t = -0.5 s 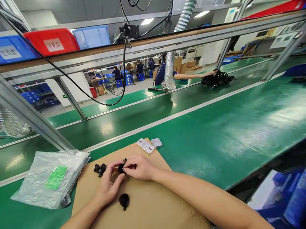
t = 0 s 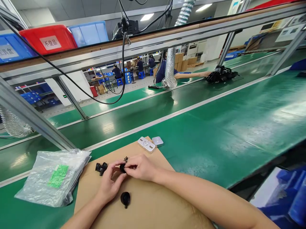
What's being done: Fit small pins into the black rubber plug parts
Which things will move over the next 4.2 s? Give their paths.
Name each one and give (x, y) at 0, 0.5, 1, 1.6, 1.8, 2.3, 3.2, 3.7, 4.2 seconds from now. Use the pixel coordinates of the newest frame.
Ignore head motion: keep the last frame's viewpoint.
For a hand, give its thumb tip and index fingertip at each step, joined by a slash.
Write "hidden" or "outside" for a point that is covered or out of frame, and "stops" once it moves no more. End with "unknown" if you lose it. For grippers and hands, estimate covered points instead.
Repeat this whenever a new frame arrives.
black rubber plug: (123, 168) (123, 168) (123, 163) (123, 164) (122, 165) (123, 166) (124, 165) (125, 177) (129, 187)
left hand: (123, 173)/(122, 163) (123, 172)/(121, 162) (121, 169)/(118, 159) (122, 168)/(123, 164) (122, 168)/(123, 164) (121, 169)/(123, 167) (122, 169)/(124, 164) (115, 164)/(117, 163) (121, 163)/(124, 163)
right hand: (128, 169)/(128, 173) (127, 167)/(125, 169) (126, 167)/(125, 165) (126, 168)/(126, 168) (127, 169)/(126, 168) (127, 169)/(127, 168) (127, 167)/(127, 168) (129, 178)/(129, 178) (133, 157)/(130, 158)

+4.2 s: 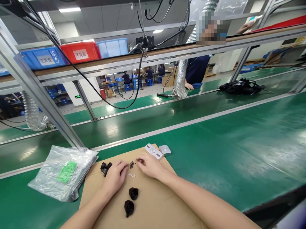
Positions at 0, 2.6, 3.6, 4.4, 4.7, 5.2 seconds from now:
black rubber plug: (109, 166) hidden (111, 165) (129, 167) (129, 164) (129, 168)
left hand: (127, 167)/(130, 167) (131, 164)/(129, 171) (110, 165)/(110, 165) (130, 169)/(129, 164) (128, 168)/(129, 162) (126, 168)/(128, 162)
right hand: (139, 162)/(137, 163) (130, 173)/(126, 167) (135, 167)/(134, 167) (133, 166)/(133, 166) (132, 170)/(131, 170) (133, 168)/(131, 168)

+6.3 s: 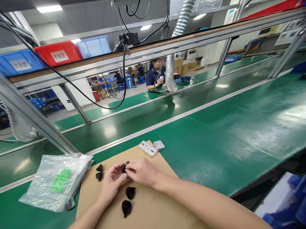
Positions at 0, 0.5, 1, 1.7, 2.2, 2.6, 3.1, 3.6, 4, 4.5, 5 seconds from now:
black rubber plug: (123, 169) (123, 167) (123, 169) (124, 171) (123, 174) (122, 196) stops
left hand: (125, 173)/(124, 164) (123, 171)/(123, 164) (124, 173)/(125, 169) (123, 174)/(125, 174) (122, 176)/(123, 177) (121, 174)/(124, 179) (124, 174)/(127, 176) (124, 174)/(126, 178) (124, 169)/(124, 175) stops
right hand: (128, 169)/(130, 172) (128, 171)/(128, 173) (128, 172)/(127, 172) (129, 174)/(130, 174) (127, 177)/(127, 175) (135, 161)/(129, 161) (133, 162)/(128, 163) (135, 164)/(134, 166) (128, 169)/(128, 170) (125, 170)/(122, 171) (126, 172)/(121, 172)

